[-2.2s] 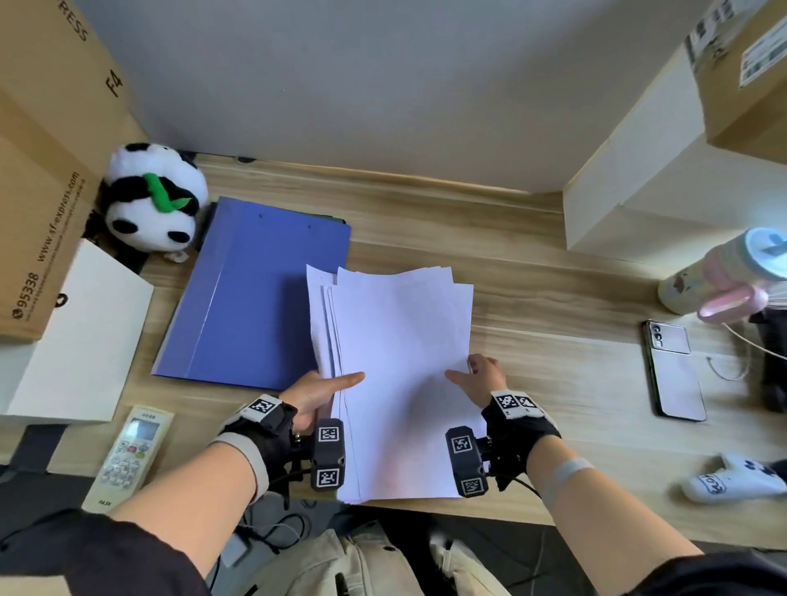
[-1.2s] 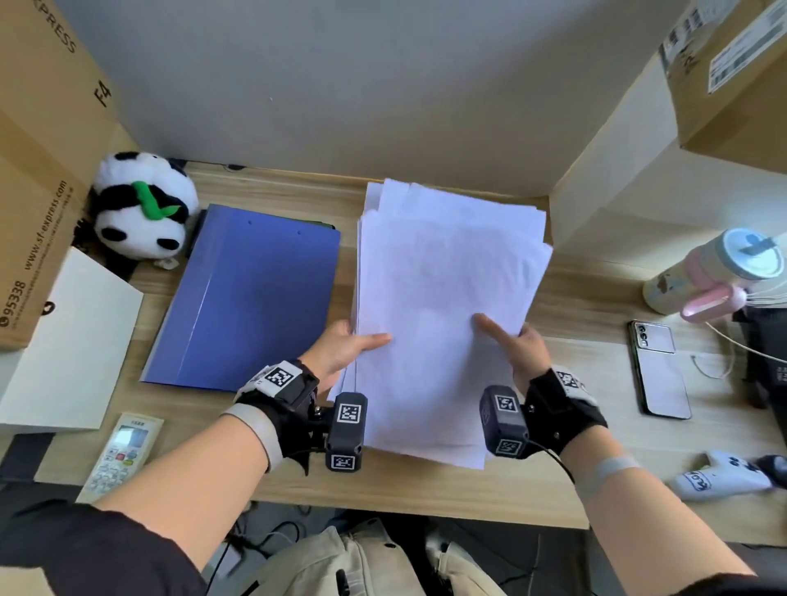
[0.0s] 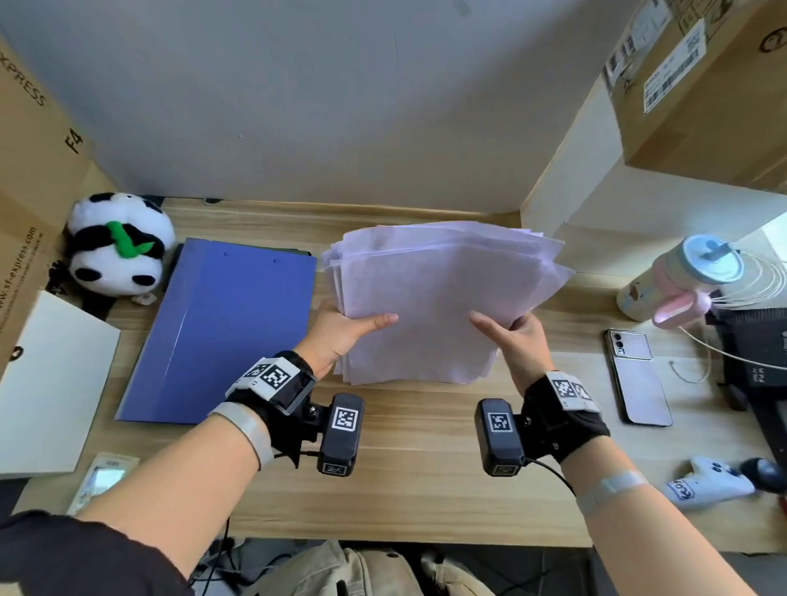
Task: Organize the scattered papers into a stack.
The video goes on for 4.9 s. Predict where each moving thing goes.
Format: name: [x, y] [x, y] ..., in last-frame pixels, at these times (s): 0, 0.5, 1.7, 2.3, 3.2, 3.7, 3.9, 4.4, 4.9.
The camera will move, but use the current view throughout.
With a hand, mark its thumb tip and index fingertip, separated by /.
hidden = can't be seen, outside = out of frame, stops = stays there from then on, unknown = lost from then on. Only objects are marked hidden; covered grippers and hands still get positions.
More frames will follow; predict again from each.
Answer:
stack of white paper: [433, 301] [434, 292] [431, 298] [433, 281] [426, 295] [426, 352] [424, 330] [416, 335] [423, 329]
left hand: [395, 317]/[384, 296] [398, 291]/[386, 267] [391, 303]/[379, 272] [387, 265]/[383, 263] [341, 308]/[343, 292] [369, 341]/[355, 318] [357, 326]/[351, 302] [351, 337]/[346, 313] [360, 341]/[350, 319]
right hand: [466, 318]/[475, 304] [491, 267]/[500, 256] [470, 307]/[473, 289] [503, 253]/[511, 230] [518, 296]/[506, 284] [490, 338]/[493, 318] [505, 329]/[506, 311] [475, 345]/[481, 323] [492, 345]/[494, 325]

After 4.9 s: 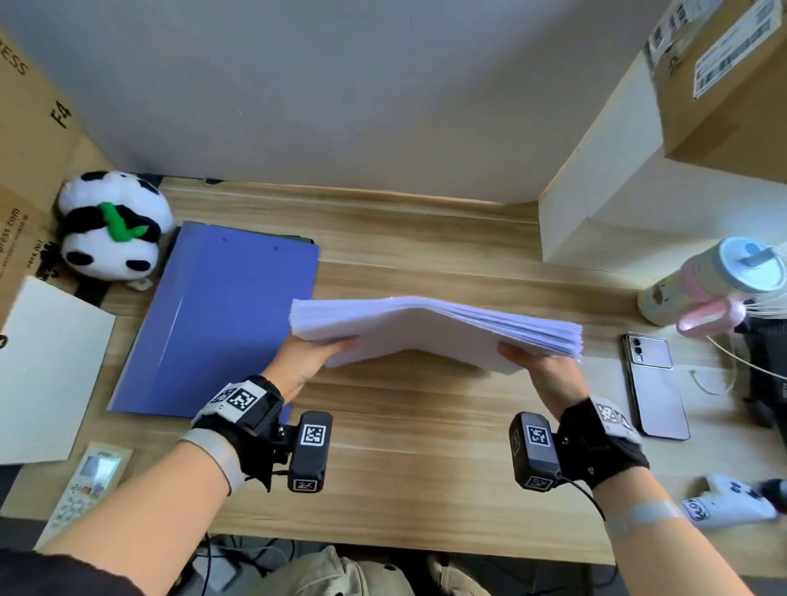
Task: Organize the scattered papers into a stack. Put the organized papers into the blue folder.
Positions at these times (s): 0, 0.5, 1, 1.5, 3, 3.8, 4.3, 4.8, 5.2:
stack of white paper: [428, 329] [424, 343] [429, 345] [434, 302] [441, 331] [544, 397] [561, 392] [570, 384] [570, 384]
left hand: [360, 340]/[351, 316] [353, 348]/[348, 319] [357, 352]/[350, 326] [366, 319]/[365, 312] [393, 347]/[390, 335] [498, 392]/[495, 377] [511, 388]/[506, 378] [396, 352]/[407, 350] [216, 348]/[232, 336]
right hand: [501, 350]/[504, 329] [496, 353]/[497, 328] [490, 366]/[495, 344] [527, 328]/[524, 326] [470, 361]/[474, 349] [599, 400]/[591, 391] [627, 387]/[615, 384] [498, 338]/[489, 340] [332, 358]/[324, 360]

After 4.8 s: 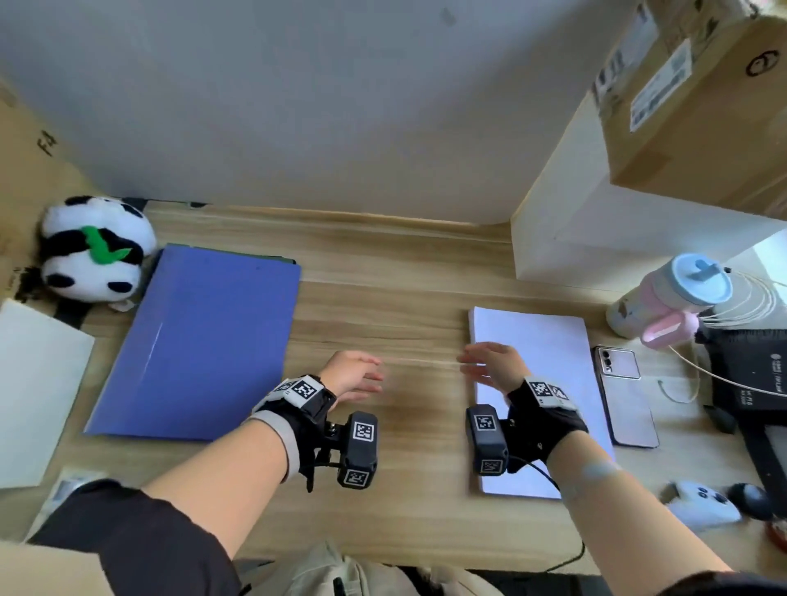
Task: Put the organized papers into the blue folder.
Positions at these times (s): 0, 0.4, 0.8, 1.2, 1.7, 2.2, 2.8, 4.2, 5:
blue folder: [202, 340] [202, 340] [215, 341] [296, 358] [426, 347] [450, 372] [401, 371] [363, 374] [366, 377]
left hand: [374, 367]/[384, 365] [196, 367]/[212, 355] [156, 380]/[126, 363] [234, 392]/[230, 393] [366, 382]/[347, 362] [384, 395]/[382, 401] [352, 261]/[332, 241] [223, 359]/[233, 317] [222, 333]/[210, 311]
right hand: [472, 352]/[463, 353] [311, 375]/[304, 377] [280, 376]/[272, 381] [357, 377]/[356, 374] [500, 381]/[503, 372] [525, 393]/[518, 390] [400, 312]/[372, 322] [372, 390]/[397, 389] [327, 290]/[319, 296]

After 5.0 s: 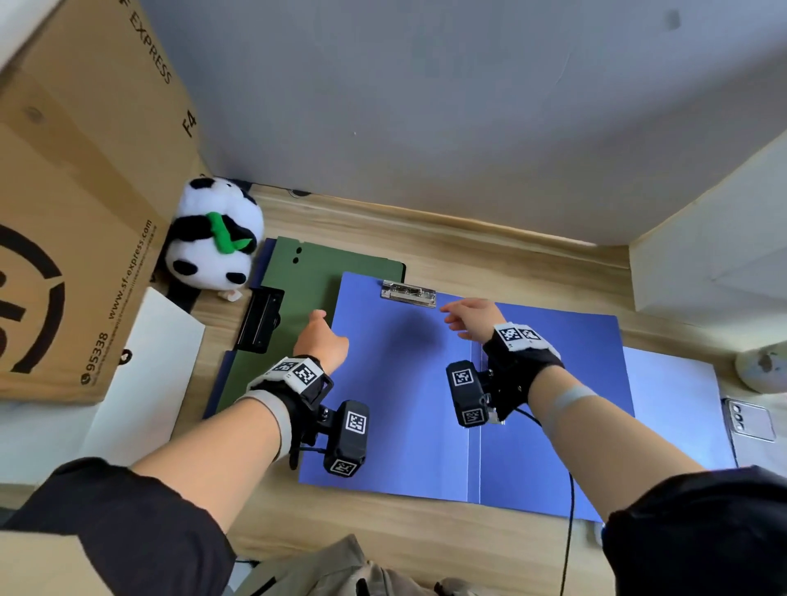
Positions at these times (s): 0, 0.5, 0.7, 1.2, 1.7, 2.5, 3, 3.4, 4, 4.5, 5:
blue folder: [473, 399] [472, 388] [467, 386] [469, 389] [456, 398] [426, 397] [416, 396] [424, 396] stops
left hand: [336, 338]/[321, 311] [347, 297]/[338, 308] [345, 298]/[334, 307] [348, 294]/[338, 304] [334, 293]/[331, 305] [349, 339]/[342, 316] [430, 416]/[425, 389] [453, 427]/[448, 408] [588, 430]/[602, 442] [609, 442]/[620, 442] [622, 448]/[616, 440]
right hand: [449, 306]/[439, 311] [390, 270]/[389, 279] [386, 273]/[386, 279] [397, 274]/[392, 275] [446, 279]/[421, 268] [576, 415]/[584, 406] [569, 422]/[566, 390] [590, 412]/[579, 381] [733, 469]/[734, 457] [740, 477]/[734, 481] [726, 480]/[741, 488]

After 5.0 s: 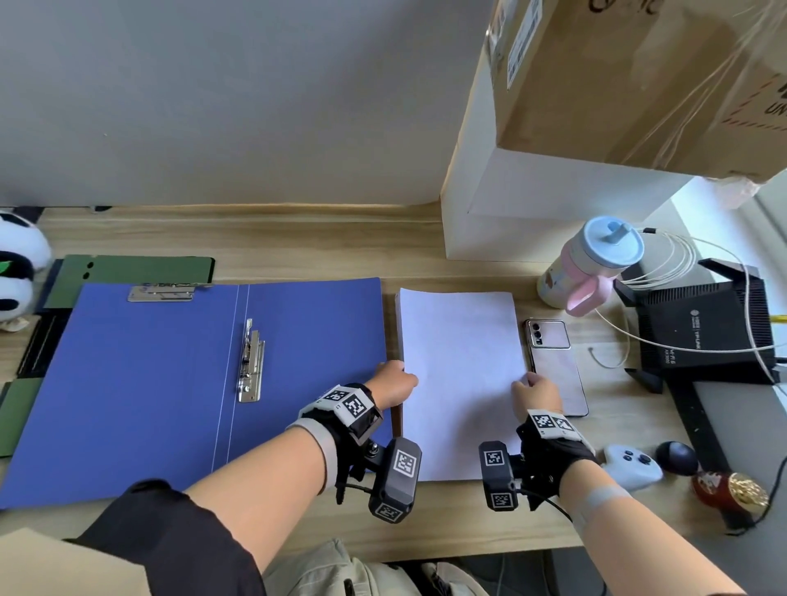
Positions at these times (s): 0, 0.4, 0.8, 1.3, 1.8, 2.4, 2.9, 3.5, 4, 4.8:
sheaf of white paper: [462, 379] [463, 379] [458, 368] [317, 294] [306, 311] [310, 362] [301, 367] stops
left hand: [412, 385]/[405, 378] [412, 379]/[417, 373] [399, 382]/[417, 359] [296, 325]/[291, 296] [283, 315]/[287, 309] [210, 351]/[226, 349] [215, 355]/[231, 352] [238, 317]/[248, 319] [240, 375]/[223, 385] [252, 390]/[224, 397]
right hand: [524, 393]/[525, 396] [520, 392]/[520, 394] [519, 366]/[537, 356] [384, 311]/[384, 309] [384, 323]/[379, 327] [379, 361]/[377, 364] [359, 364]/[380, 366] [364, 364]/[389, 360] [362, 363]/[388, 357] [368, 364]/[371, 374]

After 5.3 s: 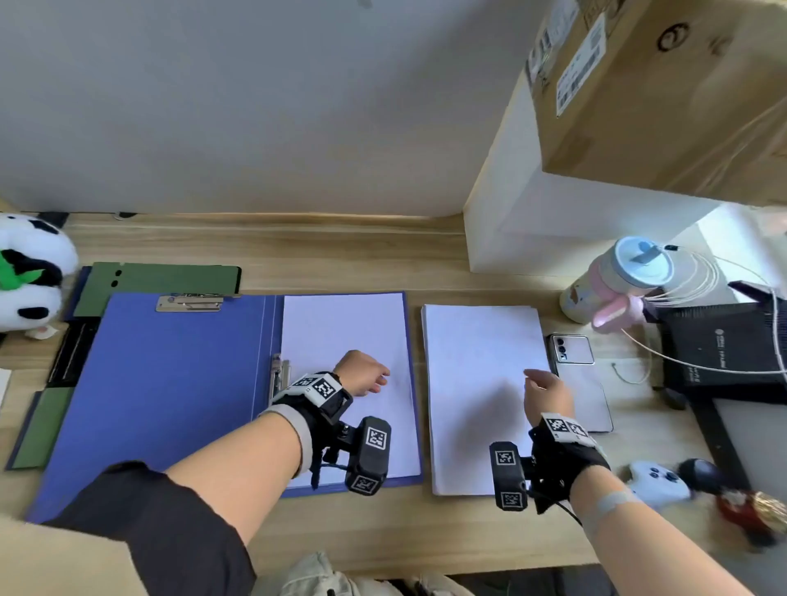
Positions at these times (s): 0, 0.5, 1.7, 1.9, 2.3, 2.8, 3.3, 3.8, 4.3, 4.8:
sheaf of white paper: hidden hidden [486, 381] [453, 348] [373, 315] [316, 327] [197, 398] [182, 405] [168, 402] [169, 405]
left hand: [383, 373]/[386, 377] [431, 384]/[433, 380] [431, 382]/[445, 368] [393, 351]/[404, 331] [331, 343]/[327, 316] [272, 325]/[271, 317] [152, 372]/[159, 370] [125, 351]/[135, 360] [119, 352]/[83, 356] [124, 353]/[90, 358]
right hand: [531, 385]/[522, 374] [544, 394]/[536, 391] [541, 367]/[560, 363] [495, 345]/[493, 349] [408, 340]/[410, 329] [365, 316]/[371, 331] [263, 356]/[261, 368] [248, 355]/[256, 355] [245, 350]/[243, 355] [255, 307]/[266, 311]

